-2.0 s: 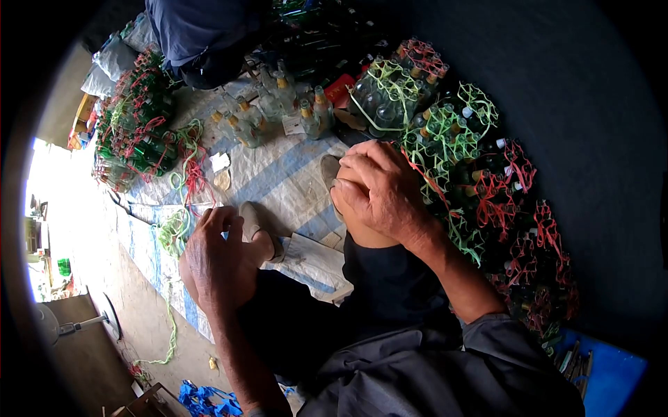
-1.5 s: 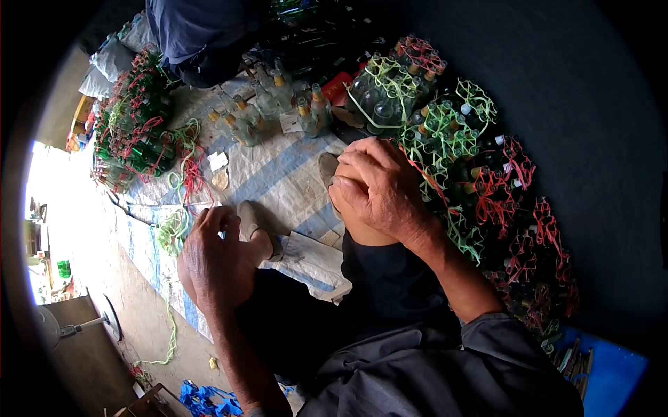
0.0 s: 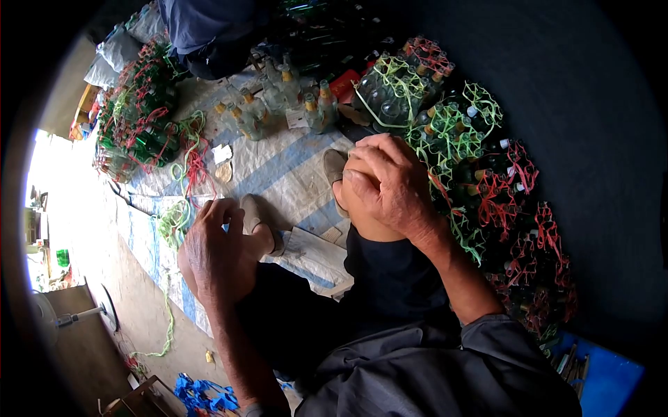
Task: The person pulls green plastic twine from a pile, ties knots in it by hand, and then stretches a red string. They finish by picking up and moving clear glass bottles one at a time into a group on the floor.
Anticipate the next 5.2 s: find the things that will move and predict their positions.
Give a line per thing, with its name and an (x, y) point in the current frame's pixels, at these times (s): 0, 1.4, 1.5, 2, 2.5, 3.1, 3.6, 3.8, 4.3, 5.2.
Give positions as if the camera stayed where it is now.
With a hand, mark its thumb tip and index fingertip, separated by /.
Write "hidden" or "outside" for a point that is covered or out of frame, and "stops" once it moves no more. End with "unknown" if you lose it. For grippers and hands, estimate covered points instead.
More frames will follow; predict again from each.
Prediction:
left hand: (244, 219)/(236, 214) (240, 215)/(234, 210) (239, 214)/(234, 208) (239, 213)/(233, 209) (236, 214)/(233, 212) (240, 227)/(226, 213) (233, 228)/(224, 217) (222, 226)/(219, 221) (232, 202)/(227, 192) unknown
right hand: (354, 173)/(361, 155) (354, 171)/(361, 156) (355, 171)/(361, 156) (354, 172)/(361, 155) (354, 173)/(362, 155) (360, 169)/(360, 150) (355, 170)/(356, 152) (357, 174)/(357, 155) (362, 168)/(364, 152) (308, 103)/(302, 91)

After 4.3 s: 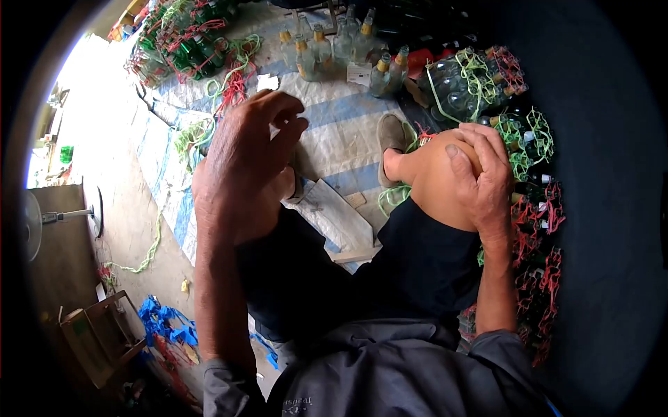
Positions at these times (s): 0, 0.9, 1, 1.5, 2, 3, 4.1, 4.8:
clear glass bottle with yellow label: (380, 77) (379, 76) (378, 78) (375, 83) (321, 103) (290, 115) stops
clear glass bottle with yellow label: (397, 73) (397, 73) (397, 73) (397, 73) (397, 73) (397, 73) (391, 75) (374, 80)
right hand: (455, 148)/(460, 133) (387, 62)/(384, 48) (386, 65)/(384, 52) (371, 70)/(374, 63) (316, 84)/(323, 77) (281, 101)/(277, 95) (379, 53)/(383, 42) (369, 61)/(378, 57)

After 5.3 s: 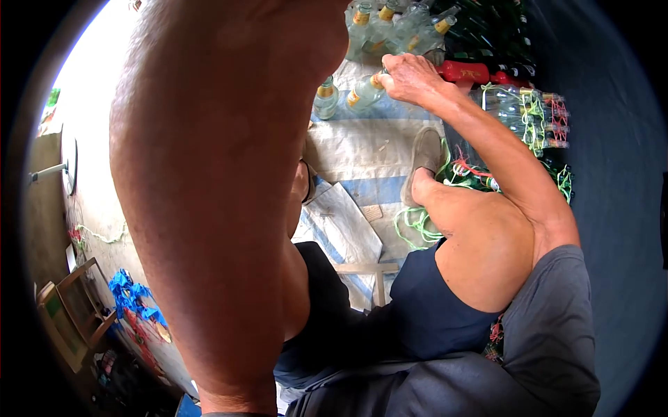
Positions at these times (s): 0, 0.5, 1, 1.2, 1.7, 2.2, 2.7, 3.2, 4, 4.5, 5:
clear glass bottle with yellow label: (365, 93) (351, 102) (350, 102) (351, 102) (349, 95) stops
clear glass bottle with yellow label: (358, 33) (358, 33) (358, 33) (358, 33) (354, 33) (350, 32) (352, 39) (380, 89) (376, 98) stops
right hand: (378, 78)/(394, 72) (357, 88)/(370, 80) (354, 89)/(365, 80) (356, 90)/(365, 80) (358, 65)/(378, 57) (365, 16)/(368, 2) (361, 30)/(367, 21) (389, 71)/(399, 64) (386, 93)/(400, 85) (388, 94)/(401, 79) (390, 19)/(396, 2)

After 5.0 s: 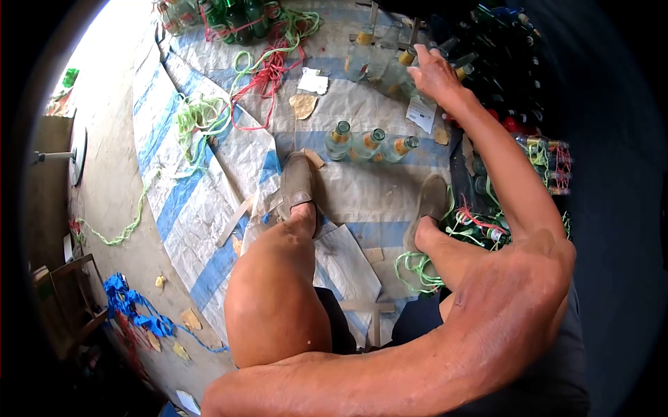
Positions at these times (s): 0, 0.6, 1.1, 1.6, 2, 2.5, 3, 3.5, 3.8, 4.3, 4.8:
clear glass bottle with yellow label: (398, 73) (401, 82) (432, 141) (396, 189) (350, 178) (337, 173) stops
left hand: (560, 297)/(554, 277) (552, 314)/(549, 253) (537, 321)/(538, 275) (538, 315)/(542, 281) (538, 305)/(544, 279) (543, 307)/(554, 276) (550, 305)/(553, 282) (551, 300)/(551, 281) (542, 294)/(542, 277) (532, 298)/(534, 279) (383, 291)/(427, 397)
right hand: (411, 67)/(419, 49) (411, 72)/(419, 67) (446, 127)/(454, 121) (416, 188)/(418, 175) (367, 184)/(369, 171) (346, 176)/(351, 163) (340, 177)/(346, 164) (338, 179)/(343, 165) (337, 175)/(341, 161) (341, 157)/(357, 138) (370, 35)/(372, 16)

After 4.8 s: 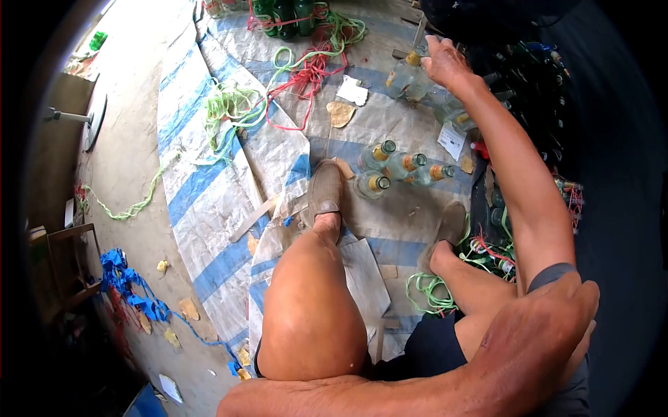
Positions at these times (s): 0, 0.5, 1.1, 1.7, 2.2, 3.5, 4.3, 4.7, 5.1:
clear glass bottle with yellow label: (403, 75) (401, 81) (430, 113) (460, 184) (423, 206) (399, 195) stops
left hand: (439, 316)/(479, 405) (448, 302)/(479, 397) (592, 316)/(555, 314) (564, 339)/(550, 325) (550, 334)/(552, 317) (536, 288)/(514, 278) (562, 305)/(555, 276) (575, 326)/(581, 295) (581, 305)/(587, 274)
right hand: (425, 59)/(429, 39) (412, 66)/(413, 55) (447, 103)/(454, 96) (484, 182)/(491, 176) (447, 212)/(452, 201) (417, 203)/(420, 190) (420, 200)/(430, 182) (456, 107)/(459, 89) (444, 61)/(447, 43)

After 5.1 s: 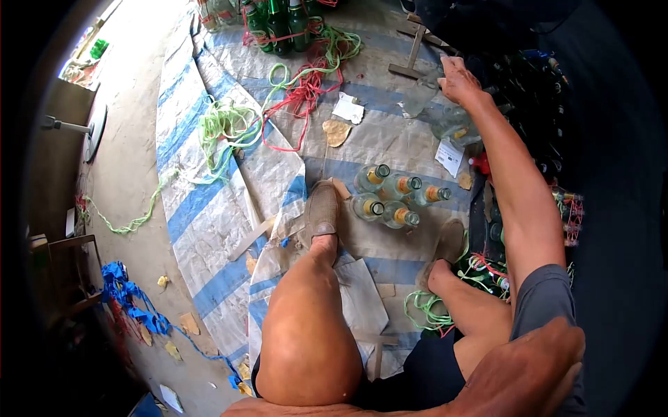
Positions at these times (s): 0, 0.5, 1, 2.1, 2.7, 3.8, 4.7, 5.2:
unlabeled clear glass bottle: (421, 96) (424, 110) (457, 172) (420, 228) (424, 226) (424, 228) stops
left hand: (571, 339)/(580, 308) (571, 351)/(580, 323) (558, 365)/(564, 339) (557, 363)/(559, 343) (557, 366)/(557, 348) (553, 367)/(550, 353) (549, 364)/(543, 352) (548, 365)/(542, 358)
right hand: (440, 77)/(442, 58) (436, 102)/(444, 95) (473, 166)/(481, 161) (436, 235)/(442, 221) (437, 236)/(443, 220) (436, 234)/(440, 219) (473, 196)/(479, 187) (487, 120)/(490, 97)

